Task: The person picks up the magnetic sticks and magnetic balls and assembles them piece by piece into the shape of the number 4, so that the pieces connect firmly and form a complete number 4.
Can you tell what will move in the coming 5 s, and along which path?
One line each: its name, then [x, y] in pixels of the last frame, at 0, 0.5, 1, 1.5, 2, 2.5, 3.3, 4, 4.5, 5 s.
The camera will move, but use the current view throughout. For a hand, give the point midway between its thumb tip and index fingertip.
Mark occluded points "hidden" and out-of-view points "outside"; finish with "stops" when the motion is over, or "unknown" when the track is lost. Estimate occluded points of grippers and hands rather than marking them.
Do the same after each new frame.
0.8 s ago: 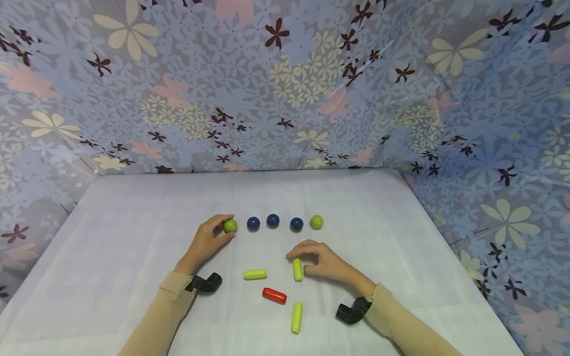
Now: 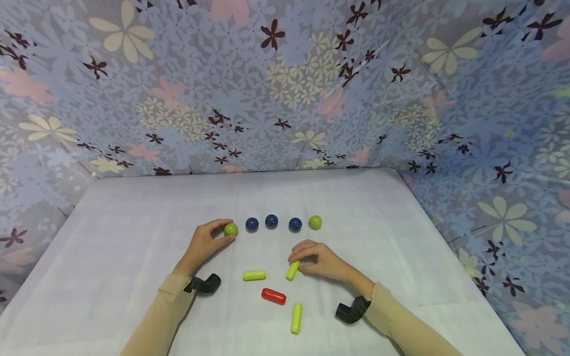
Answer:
green magnetic ball: [231, 229] [234, 235] [240, 240] [250, 249] [256, 250] stops
lime green magnetic stick: [293, 269] [289, 260] [287, 252] [282, 249] [280, 247] [276, 248] stops
left hand: [241, 229] [245, 234] [251, 241] [260, 249] [264, 251] stops
right hand: [300, 264] [299, 257] [299, 249] [293, 247] [291, 246] [288, 246] [289, 243] [298, 220] [297, 221] [294, 226]

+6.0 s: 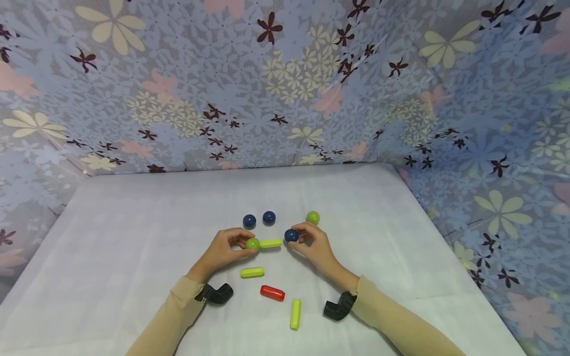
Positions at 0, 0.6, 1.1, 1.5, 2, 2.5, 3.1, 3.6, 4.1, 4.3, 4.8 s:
green magnetic ball: [253, 245] [252, 244] [253, 242] [253, 242] [255, 239] [259, 236] [263, 230] stops
dark blue magnetic ball: [291, 235] [289, 242] [289, 247] [288, 248] [284, 259] [281, 264] [272, 261] stops
right hand: [297, 236] [294, 241] [293, 246] [291, 249] [290, 259] [286, 263] [277, 260] [277, 260] [282, 255] [286, 268] [278, 291]

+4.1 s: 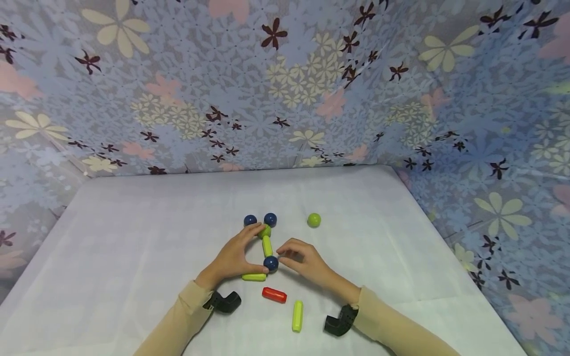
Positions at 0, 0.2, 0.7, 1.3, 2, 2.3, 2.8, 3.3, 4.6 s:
red magnetic stick: [274, 295] [274, 295] [274, 294] [286, 272] [292, 260] stops
right hand: [284, 257] [288, 270] [281, 293] [296, 270] [302, 258] [301, 258] [300, 259] [299, 255] [320, 225]

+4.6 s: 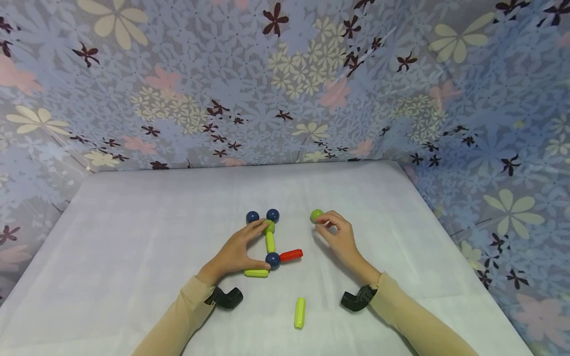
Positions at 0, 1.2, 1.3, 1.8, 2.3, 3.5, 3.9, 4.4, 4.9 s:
green magnetic ball: [317, 216] [317, 222] [315, 225] [310, 237] [309, 244] [310, 255] stops
right hand: [322, 222] [320, 220] [318, 223] [315, 235] [314, 242] [313, 255] [312, 256] [317, 267] [303, 301]

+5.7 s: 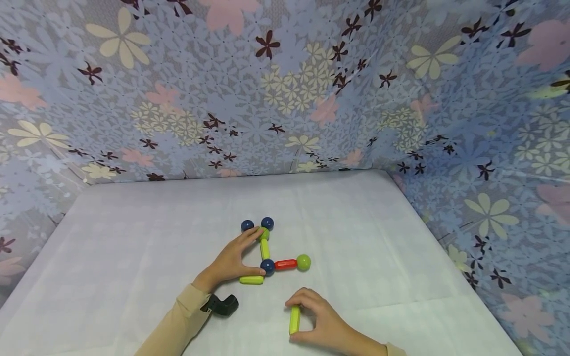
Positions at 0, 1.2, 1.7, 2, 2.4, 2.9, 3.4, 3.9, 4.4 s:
lime green magnetic stick: [295, 319] [311, 282] [319, 265] [317, 252] [313, 247] [306, 243] [302, 246] stops
right hand: [292, 317] [314, 280] [321, 268] [320, 256] [317, 245] [311, 240] [309, 241] [305, 239] [307, 235]

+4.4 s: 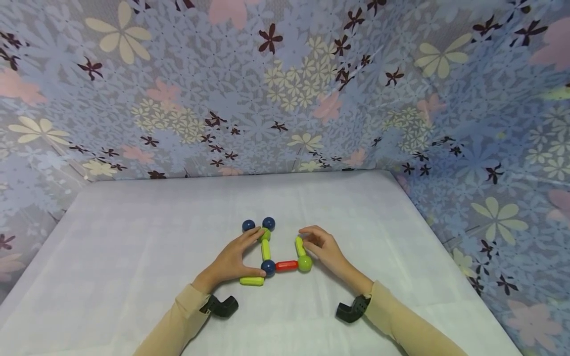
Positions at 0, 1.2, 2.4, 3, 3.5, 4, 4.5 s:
dark blue magnetic ball: [268, 224] [268, 224] [276, 225] [288, 225] [295, 226] stops
right hand: [308, 236] [285, 219] [278, 226] [289, 225] [296, 226] stops

